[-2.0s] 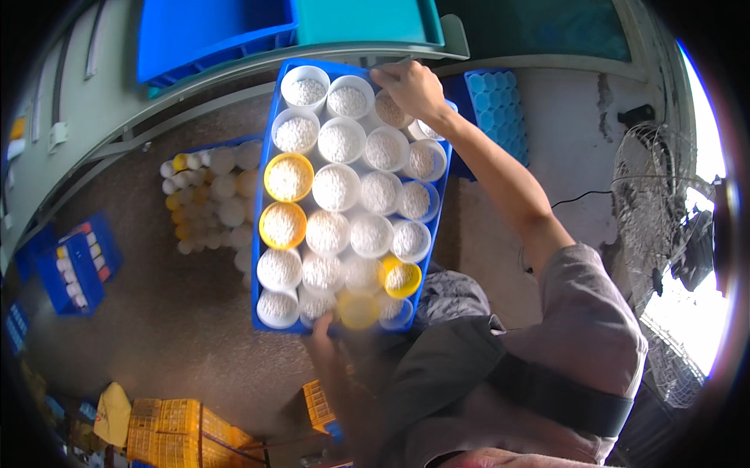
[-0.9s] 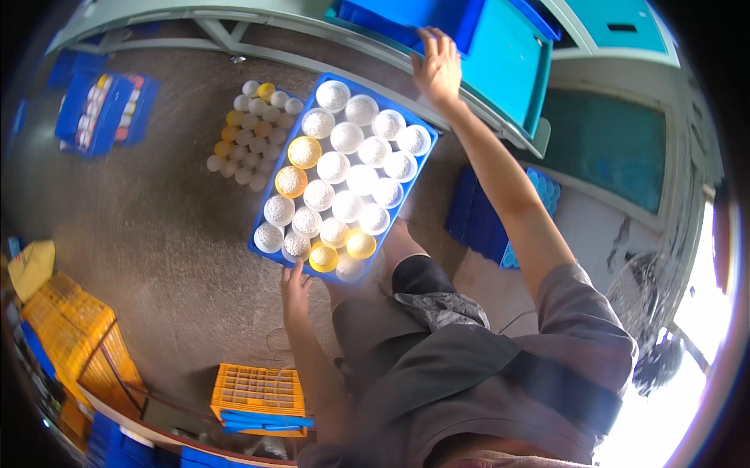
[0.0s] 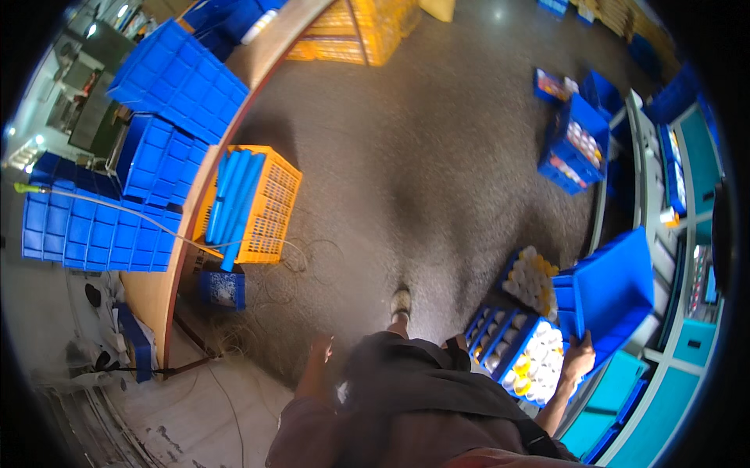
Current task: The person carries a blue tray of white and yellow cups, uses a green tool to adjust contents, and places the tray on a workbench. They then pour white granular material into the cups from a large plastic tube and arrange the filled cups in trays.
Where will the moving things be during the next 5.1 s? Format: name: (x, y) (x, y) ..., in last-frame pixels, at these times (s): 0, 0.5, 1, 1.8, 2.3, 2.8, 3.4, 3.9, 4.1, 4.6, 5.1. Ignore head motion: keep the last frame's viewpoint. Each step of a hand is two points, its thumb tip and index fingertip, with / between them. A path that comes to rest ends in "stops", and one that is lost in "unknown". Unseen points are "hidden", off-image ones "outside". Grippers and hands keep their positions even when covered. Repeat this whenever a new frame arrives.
shallow blue tray: (609, 298) (395, 88) (314, 12) (313, 5) outside stops
short stack of nested cups: (260, 26) (260, 26) (260, 26) (247, 15) outside outside outside outside outside outside outside
left hand: (333, 335)/(329, 335) (322, 266)/(322, 270) (281, 116)/(279, 121) (254, 19)/(244, 21) outside outside outside outside outside outside outside
right hand: (572, 340)/(586, 334) (400, 111)/(401, 98) (328, 11)/(323, 9) outside outside outside outside outside outside outside outside

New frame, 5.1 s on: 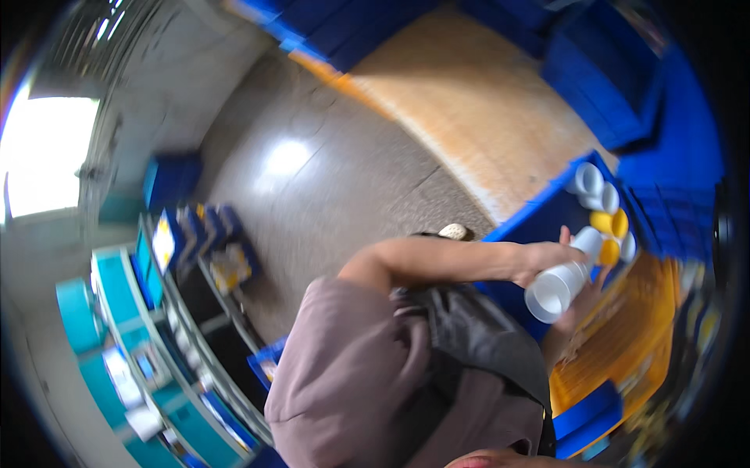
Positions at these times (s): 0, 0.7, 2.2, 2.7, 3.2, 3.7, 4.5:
shallow blue tray: (557, 240) (557, 240) (557, 240) (557, 240) (582, 237) (574, 237) (569, 239)
short stack of nested cups: (562, 281) (554, 239) (558, 225) hidden hidden hidden hidden
long stack of mostly white cups: (595, 311) (595, 311) (595, 311) (595, 311) (589, 299) (607, 305) (567, 281)
left hand: (591, 249)/(586, 268) (561, 226)/(555, 251) (567, 202)/(563, 223) (577, 205)/(564, 220) (571, 310)/(570, 295) (584, 299)/(582, 287) (626, 144)/(624, 150)
right hand: (606, 261)/(587, 245) (579, 223)/(561, 214) (588, 255)/(569, 237) (607, 308)/(605, 300) (550, 336)/(551, 339) (570, 318)/(571, 325) (515, 394)/(546, 365)

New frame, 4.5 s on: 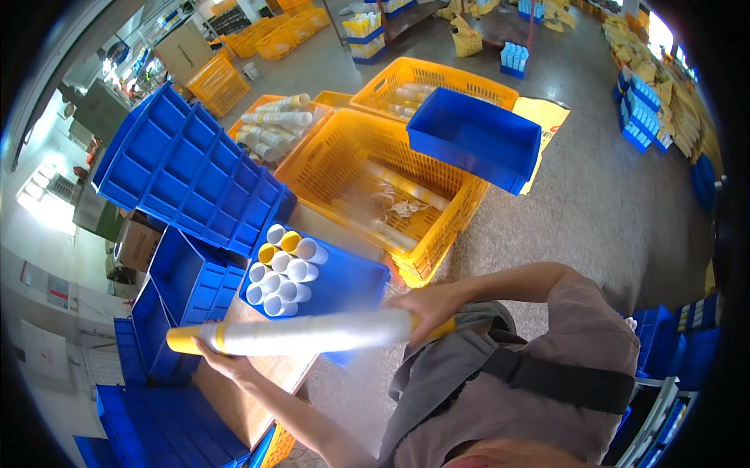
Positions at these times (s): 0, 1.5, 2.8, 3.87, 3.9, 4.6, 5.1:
long stack of mostly white cups: (307, 333) (364, 373) (387, 412) (380, 404) (379, 405) (390, 421) (385, 416)
yellow plastic cup: hidden hidden (305, 307) (344, 272) stops
left hand: (194, 338)/(205, 322) (306, 324)/(335, 312) (322, 374)/(354, 355) (329, 362)/(357, 342) (329, 366)/(358, 346) (331, 391)/(364, 378) (340, 384)/(363, 366)
right hand: (410, 347)/(377, 322) (321, 280)/(323, 294) (329, 323)/(324, 312) (363, 343)/(356, 337) (358, 345)/(351, 340) (323, 345)/(332, 360) (371, 330)/(361, 323)

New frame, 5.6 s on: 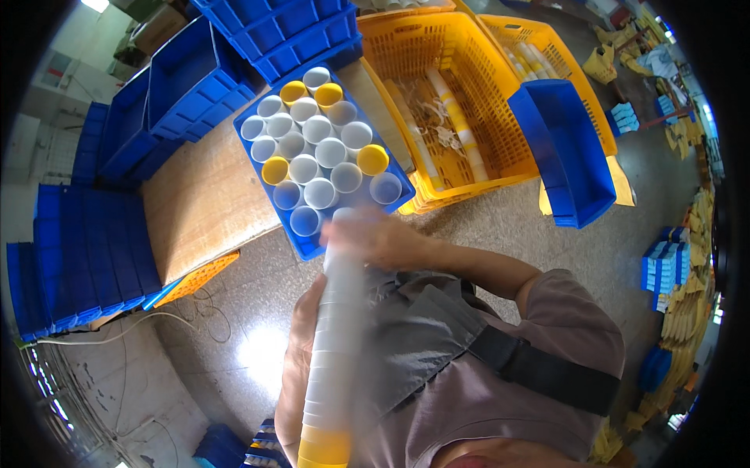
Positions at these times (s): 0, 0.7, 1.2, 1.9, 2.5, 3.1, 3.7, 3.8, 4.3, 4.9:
shallow blue tray: (321, 159) (321, 159) (321, 159) (319, 162) (290, 287) (172, 246) (163, 238) stops
shallow blue tray: (187, 80) (187, 80) (187, 80) (187, 80) (187, 80) (187, 80) (189, 67) (187, 84) (258, 196) (257, 196)
long stack of mostly white cups: (336, 339) (310, 359) (303, 365) (360, 163) (300, 135) (266, 148) (271, 95) (272, 91) (223, 166) (207, 238)
left hand: (307, 276)/(350, 277) (273, 321)/(314, 308) (269, 342)/(299, 316) (350, 240)/(352, 228) (298, 362)/(297, 355) (171, 299)/(173, 313) (190, 104)/(182, 104) (189, 126)/(182, 128) (279, 272)/(277, 248) (173, 208)/(203, 203)
right hand: (358, 247)/(338, 223) (334, 217)/(330, 173) (301, 244)/(289, 198) (389, 203)/(386, 144) (326, 148)/(304, 117) (302, 185)/(287, 149) (292, 146)/(294, 98) (293, 148)/(299, 97) (247, 225)/(251, 170) (223, 150)/(216, 162)

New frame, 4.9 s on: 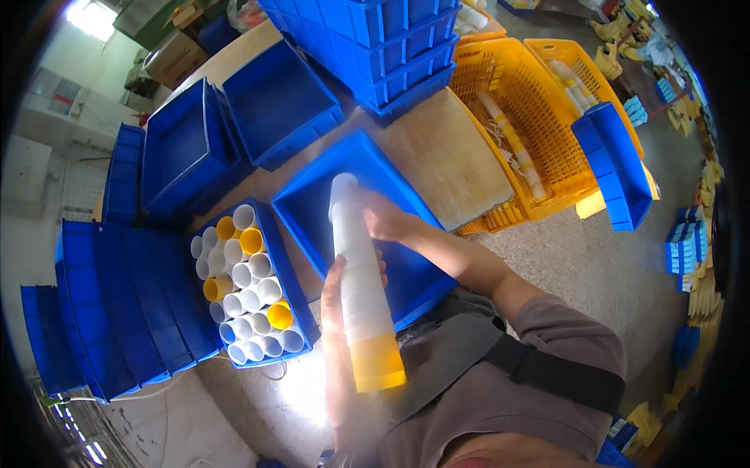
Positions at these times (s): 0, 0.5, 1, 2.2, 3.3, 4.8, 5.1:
long stack of mostly white cups: (363, 284) (345, 274) (337, 283) (342, 288) (350, 249) hidden hidden
long stack of yellow and white cups: (512, 143) (512, 143) (512, 143) (512, 143) (512, 143) (525, 96) (510, 92)
left hand: (339, 255)/(368, 246) (306, 244)/(344, 234) (303, 273)/(339, 263) (312, 296)/(348, 283) (328, 248)/(357, 242) (462, 238)/(463, 244) (442, 240)/(429, 216)
right hand: (356, 183)/(338, 196) (337, 183)/(320, 211) (317, 224)/(312, 239) (335, 277)/(320, 257) (417, 220)/(400, 227) (537, 172)/(554, 164) (549, 243)/(573, 220)

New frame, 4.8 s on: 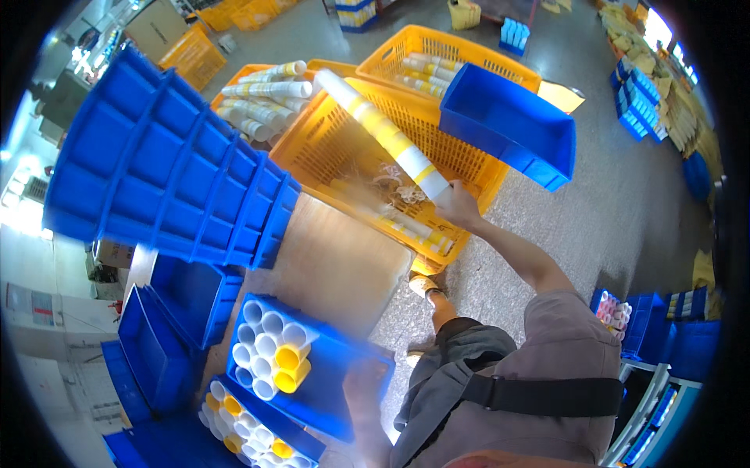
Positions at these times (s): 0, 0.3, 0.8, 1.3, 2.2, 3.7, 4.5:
long stack of yellow and white cups: (384, 135) (340, 195) outside outside outside outside outside
left hand: (366, 361)/(375, 361) (299, 425)/(295, 398) (237, 465)/(242, 444) outside/(367, 455) outside/(340, 451) (334, 456)/(355, 442) (350, 460)/(371, 444)
right hand: (436, 210)/(451, 185) (470, 301)/(482, 265) outside (323, 429)/(330, 432) (311, 428)/(315, 423) (325, 425)/(328, 427) (334, 435)/(339, 432)

